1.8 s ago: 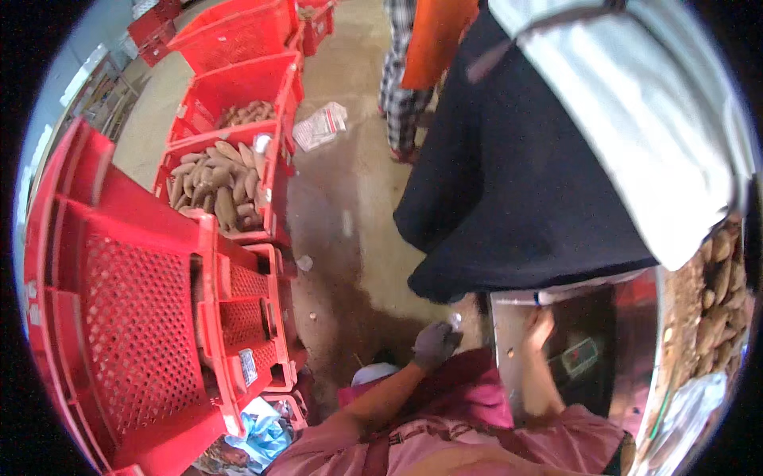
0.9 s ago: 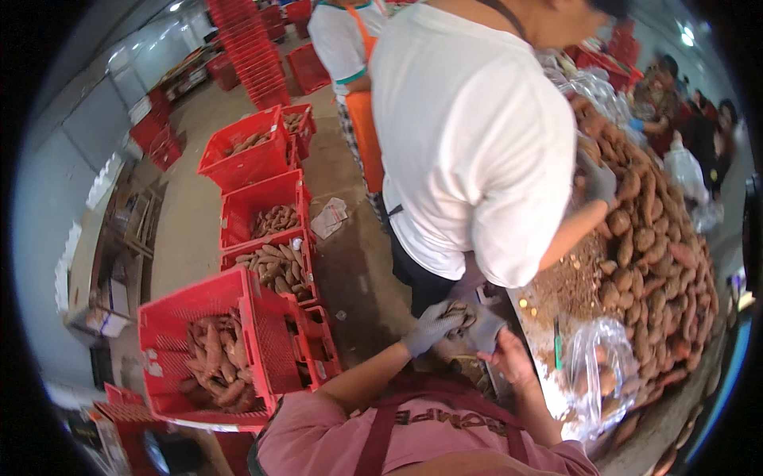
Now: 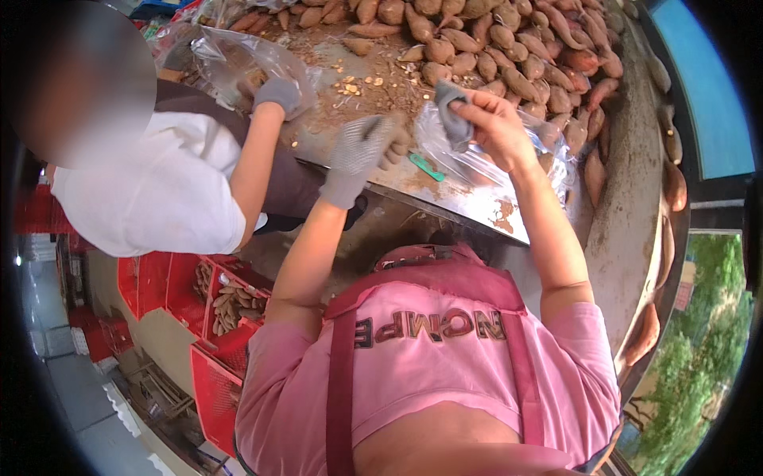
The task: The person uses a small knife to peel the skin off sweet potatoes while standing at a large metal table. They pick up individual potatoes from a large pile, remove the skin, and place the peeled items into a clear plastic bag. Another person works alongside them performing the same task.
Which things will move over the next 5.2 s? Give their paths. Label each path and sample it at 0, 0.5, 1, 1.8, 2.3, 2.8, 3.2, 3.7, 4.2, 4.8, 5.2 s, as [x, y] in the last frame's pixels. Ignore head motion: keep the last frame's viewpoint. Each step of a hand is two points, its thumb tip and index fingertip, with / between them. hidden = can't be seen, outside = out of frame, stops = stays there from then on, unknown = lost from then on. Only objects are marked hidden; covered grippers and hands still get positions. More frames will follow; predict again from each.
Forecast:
left hand: [391, 123]/[396, 137] [474, 134]/[455, 139] [509, 183]/[497, 178] [522, 144]/[519, 138] [526, 155]/[522, 146] [465, 50]/[462, 50] [519, 141]/[509, 125] [528, 136]/[524, 127] [524, 132]/[518, 126] [527, 140]/[519, 136] [512, 107]/[502, 99]
right hand: [455, 105]/[446, 99] [491, 159]/[485, 152] [517, 138]/[505, 127] [518, 105]/[507, 97] [518, 97]/[510, 73] [503, 74]/[485, 60] [514, 76]/[479, 66] [539, 75]/[508, 55] [534, 70]/[513, 61] [501, 61]/[494, 42] [494, 70]/[493, 61]

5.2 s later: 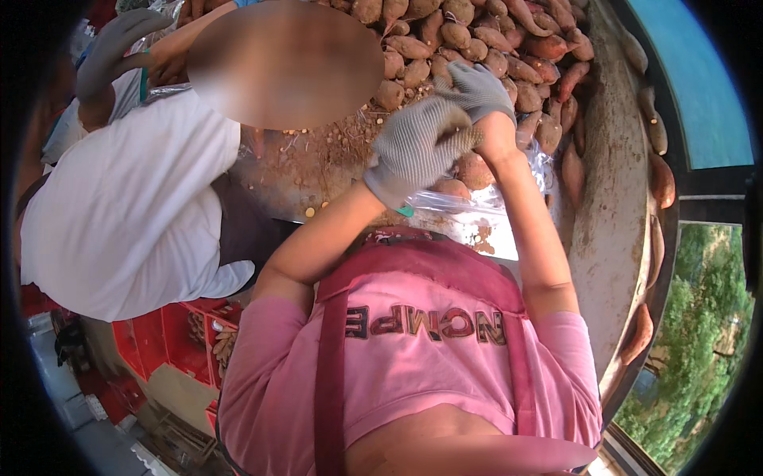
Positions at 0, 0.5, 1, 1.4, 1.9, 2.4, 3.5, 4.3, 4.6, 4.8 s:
left hand: [480, 147]/[467, 137] [458, 100]/[456, 105] [454, 118]/[446, 116] [479, 118]/[470, 102] [476, 77]/[476, 75] [502, 107]/[486, 98] [537, 131]/[533, 115] [529, 153]/[513, 132] [512, 132]/[488, 109] [504, 142]/[484, 126]
right hand: [453, 95]/[450, 84] [457, 98]/[454, 88] [426, 119]/[434, 88] [444, 103]/[455, 96] [444, 107]/[445, 83] [432, 90]/[419, 61] [451, 39]/[473, 2] [546, 19]/outside [520, 22]/outside [497, 27]/[478, 5]

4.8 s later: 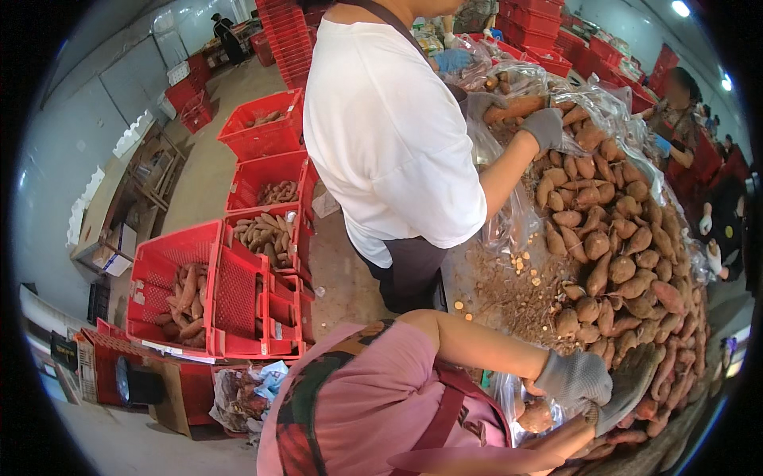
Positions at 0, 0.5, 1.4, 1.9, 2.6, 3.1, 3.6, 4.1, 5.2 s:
small green-handled knife: [491, 365] [491, 365] [491, 365] [491, 365] [491, 365] [483, 355] [562, 376] hidden [567, 436]
large round sweet potato: [587, 309] [587, 309] [587, 309] [587, 309] [587, 309] [587, 309] [587, 309] [587, 309] [581, 287]
left hand: [582, 417]/[587, 400] [574, 433]/[583, 411] [577, 415]/[580, 403] [594, 405]/[595, 390] [502, 329]/[503, 324] [479, 339]/[488, 337] [548, 365]/[561, 363] [552, 382]/[573, 377] [581, 303]/[583, 276]
right hand: [649, 367]/[657, 346] [670, 397]/[676, 367] [652, 388]/[658, 368] [655, 412]/[671, 383] [539, 429]/[533, 424] [523, 417]/[524, 415] [554, 374]/[576, 361] [552, 397]/[557, 391] [560, 434]/[568, 431]

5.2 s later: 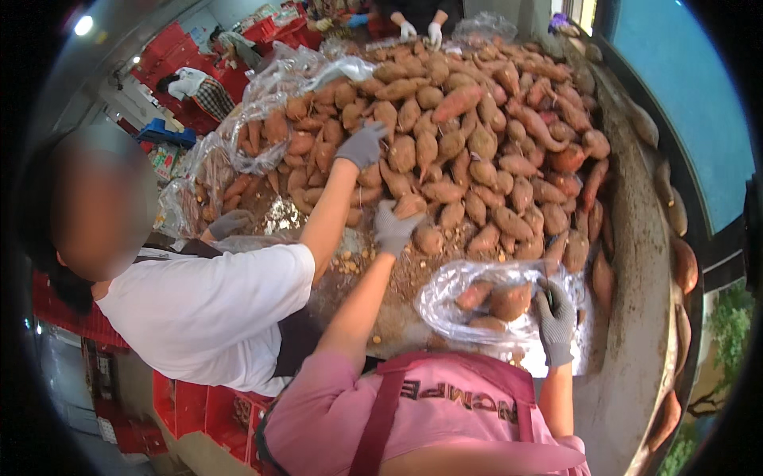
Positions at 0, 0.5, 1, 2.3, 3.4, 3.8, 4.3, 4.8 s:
small green-handled knife: [545, 289] [477, 262] hidden hidden hidden [398, 236] [408, 237] hidden
large round sweet potato: [409, 208] [456, 228] [449, 239] [414, 245] [392, 266] [381, 263] [386, 275] [388, 267]
left hand: [424, 215]/[401, 201] [463, 235]/[444, 212] [463, 257]/[439, 223] [387, 236]/[405, 228] [399, 275]/[395, 265] [408, 276]/[372, 243] [386, 284]/[394, 270] [382, 258]/[378, 244]
right hand: [540, 292]/[543, 280] [486, 237]/[474, 235] [465, 242]/[460, 230] [407, 267]/[438, 220] [406, 233]/[414, 238] [380, 247]/[387, 240] [391, 249]/[396, 251] [393, 246]/[396, 263]

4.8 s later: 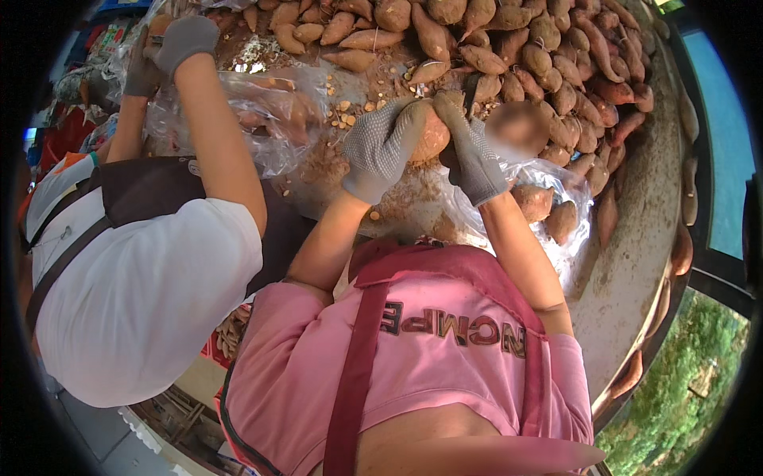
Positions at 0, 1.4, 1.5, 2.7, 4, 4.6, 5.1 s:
small green-handled knife: hidden [470, 190] [471, 193] [491, 237] [492, 158] [477, 165] [467, 163]
large round sweet potato: [423, 132] [465, 124] [466, 127] [491, 168] [455, 169] [461, 189] [454, 191]
left hand: [422, 119]/[412, 99] [402, 115]/[405, 103] [415, 127]/[413, 111] [441, 124]/[443, 138] [472, 188]/[443, 134] [474, 201]/[457, 152] [469, 202]/[452, 155]
right hand: [443, 107]/[434, 129] [496, 114]/[478, 126] [498, 117]/[479, 128] [512, 155]/[484, 160] [502, 181]/[510, 151] [505, 183]/[496, 153] [491, 177]/[489, 154]

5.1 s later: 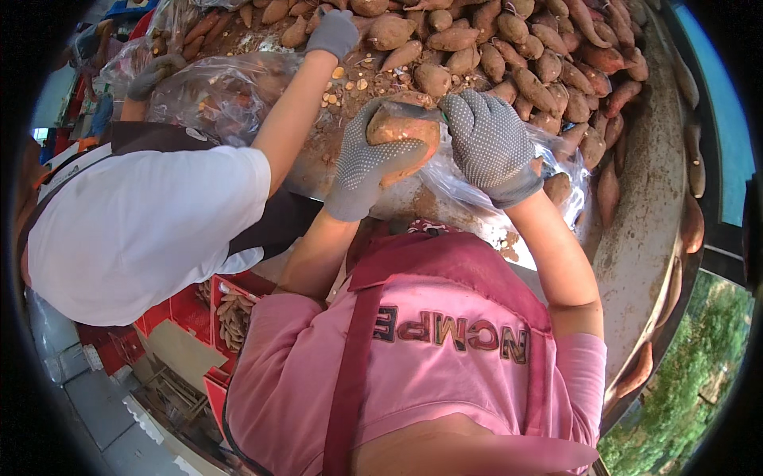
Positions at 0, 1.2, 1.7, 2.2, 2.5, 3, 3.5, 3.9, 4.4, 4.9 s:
small green-handled knife: [424, 114] [487, 103] [605, 179] [580, 195] [560, 205] [589, 223] [587, 222] [596, 154] [508, 114] [485, 139]
large round sweet potato: [402, 134] [436, 123] [459, 118] [485, 158] [488, 160] [485, 165] stops
long sweet potato: hidden hidden hidden hidden hidden hidden [519, 99] [497, 52] [444, 87] [428, 123]
left hand: [419, 146]/[407, 107] [469, 160]/[444, 92] [444, 96]/[470, 111] [490, 179]/[486, 135] [489, 179]/[487, 143] [544, 116]/[552, 92] [534, 88]/[530, 69] [455, 7]/[448, 23] [389, 48]/[385, 49] [371, 97]/[367, 106]
right hand: [452, 128]/[446, 104] [446, 112]/[450, 104] [585, 165]/[594, 157] [564, 195]/[583, 187] [551, 209]/[561, 201] [580, 215]/[586, 207] [583, 209]/[584, 201] [580, 138]/[570, 122] [470, 123]/[471, 77] [452, 157]/[447, 101]

